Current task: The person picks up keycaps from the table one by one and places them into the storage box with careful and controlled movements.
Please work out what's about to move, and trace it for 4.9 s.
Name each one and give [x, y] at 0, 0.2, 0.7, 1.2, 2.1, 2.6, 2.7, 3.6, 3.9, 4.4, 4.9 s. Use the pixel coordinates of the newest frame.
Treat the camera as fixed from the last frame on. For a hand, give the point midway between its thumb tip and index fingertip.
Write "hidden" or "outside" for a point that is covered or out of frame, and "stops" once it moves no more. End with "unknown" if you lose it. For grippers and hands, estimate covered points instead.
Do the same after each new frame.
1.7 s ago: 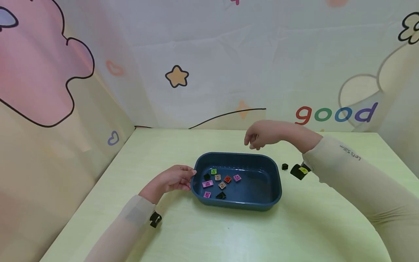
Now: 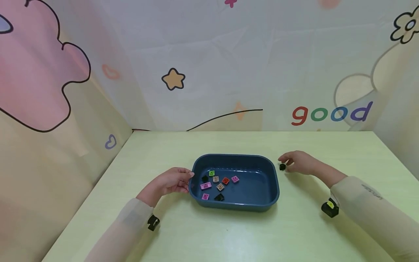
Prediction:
small black keycap: [282, 167] [282, 166] [282, 166] [283, 159] [269, 144] [257, 144] [254, 145] [228, 166] [225, 174] [227, 182] [228, 186]
right hand: [280, 164] [279, 164] [280, 165] [281, 159] [267, 146] [256, 146] [253, 146] [229, 165] [227, 173] [229, 181] [229, 183]

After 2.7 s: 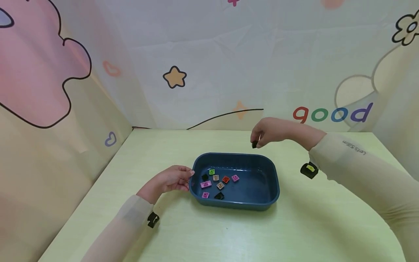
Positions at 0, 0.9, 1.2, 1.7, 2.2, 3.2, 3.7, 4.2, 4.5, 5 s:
small black keycap: [255, 144] [229, 165] [225, 173] [227, 181] [228, 184] stops
right hand: [253, 146] [230, 164] [227, 171] [229, 180] [229, 181] [230, 176] [230, 160] [256, 151] [276, 162] [297, 178]

